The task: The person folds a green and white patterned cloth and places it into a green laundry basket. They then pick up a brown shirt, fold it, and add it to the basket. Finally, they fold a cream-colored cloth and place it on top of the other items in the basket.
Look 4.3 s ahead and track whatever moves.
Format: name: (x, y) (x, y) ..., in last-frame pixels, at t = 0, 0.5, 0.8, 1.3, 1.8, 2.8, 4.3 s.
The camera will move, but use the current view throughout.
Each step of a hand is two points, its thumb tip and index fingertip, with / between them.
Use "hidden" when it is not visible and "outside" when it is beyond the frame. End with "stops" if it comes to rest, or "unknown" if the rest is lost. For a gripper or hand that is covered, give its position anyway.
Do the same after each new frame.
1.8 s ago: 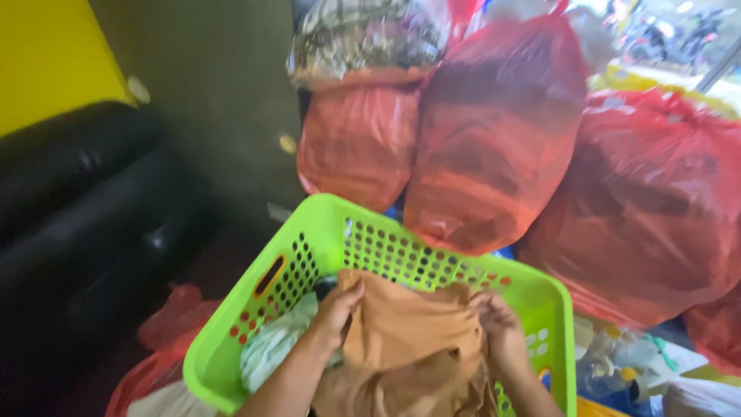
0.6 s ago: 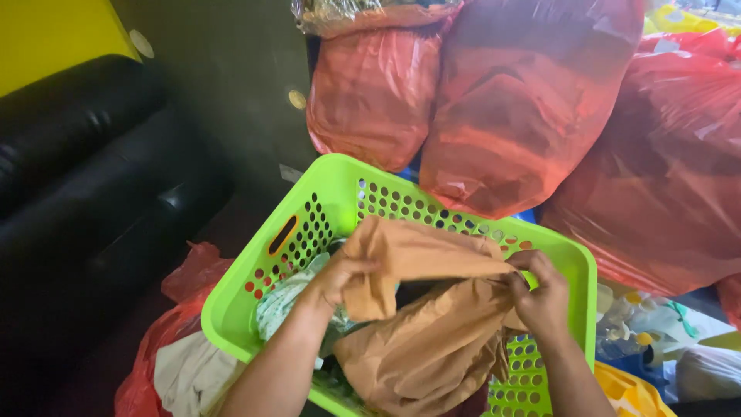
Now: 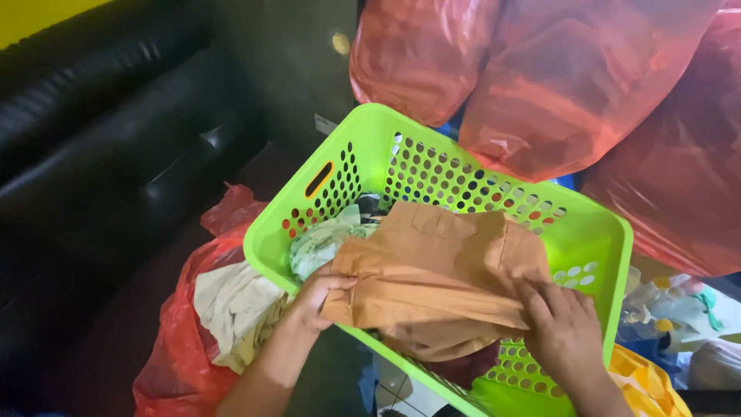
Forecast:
brown shirt: (440, 278) (444, 279) (457, 279) (457, 293) (464, 301) (464, 296) (480, 290)
left hand: (349, 284)/(357, 264) (379, 301)/(348, 244) (436, 379)/(443, 321) (417, 345)/(409, 339) (425, 330)/(423, 326) (416, 299)/(417, 295) (463, 322)/(477, 291)
right hand: (527, 320)/(521, 279) (451, 389)/(466, 331) (469, 377)/(460, 357) (521, 370)/(529, 360) (576, 372)/(578, 361) (572, 355)/(581, 354) (482, 325)/(483, 285)

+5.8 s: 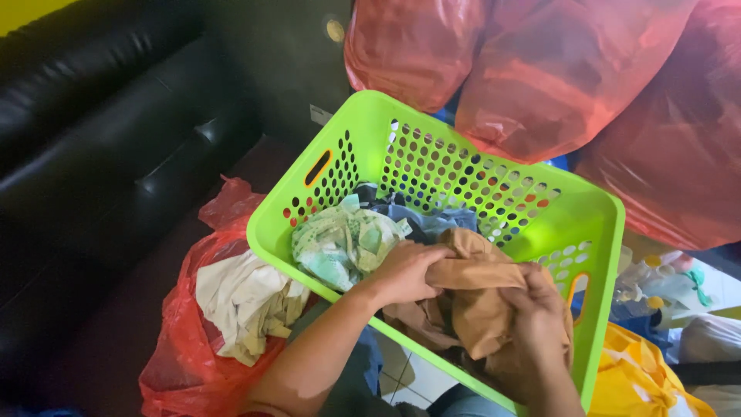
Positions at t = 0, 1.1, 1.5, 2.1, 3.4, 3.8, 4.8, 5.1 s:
brown shirt: (477, 301) (481, 312) (484, 313) (466, 314) (484, 303) (472, 297) (468, 302) (461, 303)
left hand: (436, 291)/(453, 257) (454, 255)/(466, 266) (458, 242)/(464, 233) (448, 263)/(461, 246) (431, 245)/(437, 240) (423, 225)/(434, 221) (434, 241)/(442, 236) (444, 251)/(459, 234)
right hand: (507, 286)/(504, 274) (535, 298)/(535, 273) (550, 291)/(591, 262) (479, 270)/(474, 252) (538, 254)/(546, 270) (529, 267)/(533, 269) (543, 258)/(546, 253) (475, 294)/(473, 234)

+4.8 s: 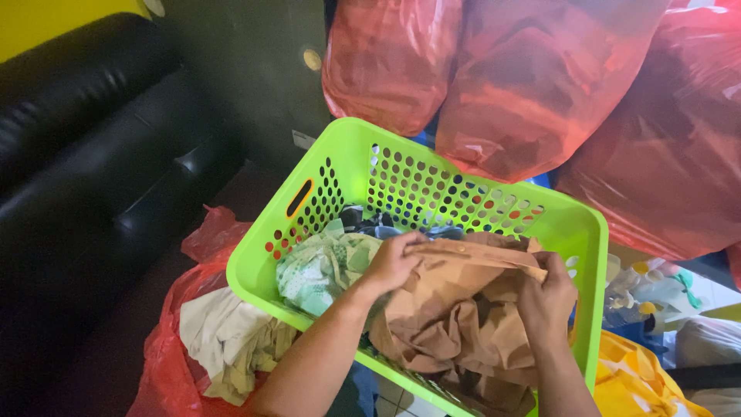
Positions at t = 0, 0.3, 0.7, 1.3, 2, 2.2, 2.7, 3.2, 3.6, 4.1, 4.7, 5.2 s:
brown shirt: (457, 315) (450, 318) (471, 322) (461, 313) (474, 318) (458, 324) (451, 305) (449, 283) (475, 271) (474, 269) (482, 282) (485, 293)
left hand: (421, 254)/(429, 249) (430, 266)/(444, 247) (451, 319)/(460, 241) (423, 244)/(429, 243) (434, 338)/(468, 336) (426, 271)/(438, 256) (424, 236)/(431, 234) (401, 235)/(402, 225) (376, 228)/(377, 216) (399, 243)/(393, 241) (393, 232)/(399, 215) (424, 289)/(434, 257)
right hand: (528, 267)/(531, 262) (464, 306)/(458, 247) (503, 279)/(491, 274) (529, 279)/(520, 260) (467, 306)/(476, 258) (480, 303)/(486, 305) (492, 306)/(495, 298) (442, 322)/(428, 283) (524, 300)/(521, 295) (469, 292)/(470, 269) (535, 261)/(541, 258) (497, 279)/(483, 259)

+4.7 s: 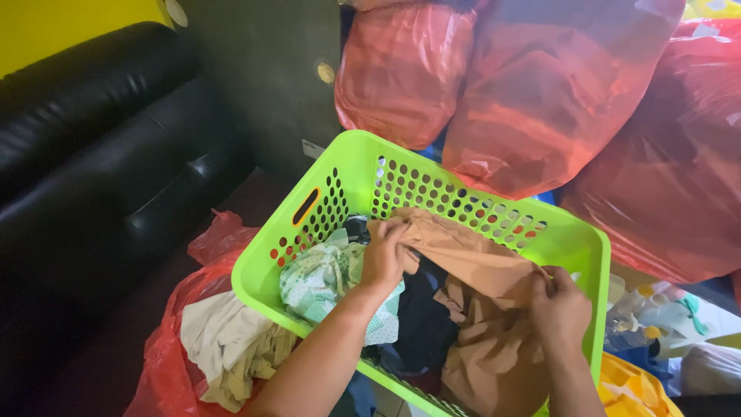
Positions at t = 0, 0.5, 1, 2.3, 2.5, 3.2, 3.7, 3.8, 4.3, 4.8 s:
brown shirt: (486, 295) (488, 307) (492, 311) (496, 306) (494, 302) (494, 308) (499, 314) (491, 316) (480, 300) (474, 285)
left hand: (399, 243)/(405, 226) (428, 300)/(439, 269) (455, 322)/(454, 278) (452, 299)/(445, 290) (424, 261)/(430, 264) (448, 316)/(454, 269) (427, 263)/(432, 265) (424, 258)/(426, 259) (392, 238)/(400, 240) (382, 227)/(380, 218)
right hand: (540, 277)/(546, 274) (501, 293)/(487, 273) (533, 283)/(529, 271) (525, 275)/(520, 269) (528, 276)/(515, 270) (507, 286)/(506, 288) (563, 283)/(584, 263) (547, 274)/(571, 254) (514, 301)/(528, 262) (487, 309)/(493, 290)

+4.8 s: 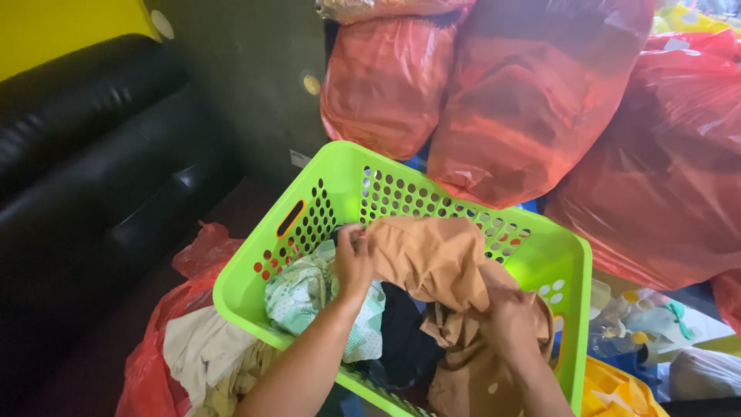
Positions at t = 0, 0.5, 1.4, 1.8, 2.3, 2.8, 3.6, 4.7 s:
brown shirt: (457, 292) (451, 304) (455, 304) (459, 299) (461, 301) (445, 297) (443, 290) (444, 265)
left hand: (366, 236)/(364, 228) (420, 278)/(421, 281) (425, 292)/(455, 271) (378, 253)/(382, 237) (439, 330)/(456, 273) (390, 260)/(387, 250) (389, 254)/(378, 218) (411, 310)/(430, 259)
right hand: (471, 315)/(477, 297) (449, 322)/(464, 297) (471, 312)/(464, 306) (527, 306)/(526, 287) (492, 293)/(483, 281) (423, 373)/(413, 352) (405, 340)/(390, 315) (454, 321)/(447, 305)

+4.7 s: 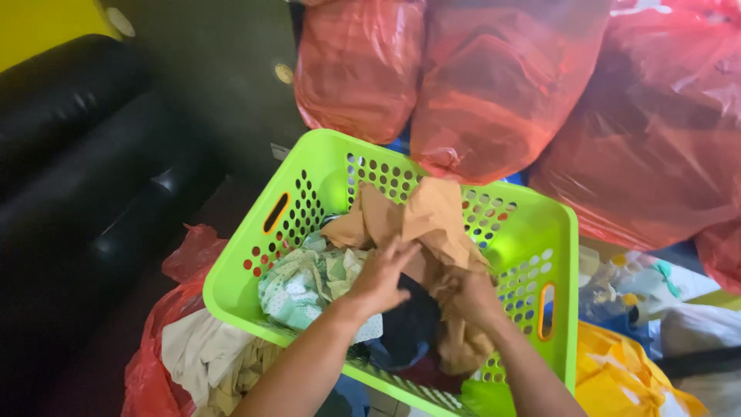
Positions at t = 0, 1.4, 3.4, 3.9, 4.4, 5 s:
brown shirt: (434, 249) (407, 279) (333, 229) stops
cream-colored cloth: (217, 361) (217, 361) (379, 286) (441, 284) (421, 283) (407, 279)
left hand: (404, 297)/(419, 244) (366, 300)/(374, 271) (361, 283)/(372, 278) (444, 293)/(435, 288) (395, 299)/(404, 284) (373, 245)/(377, 232)

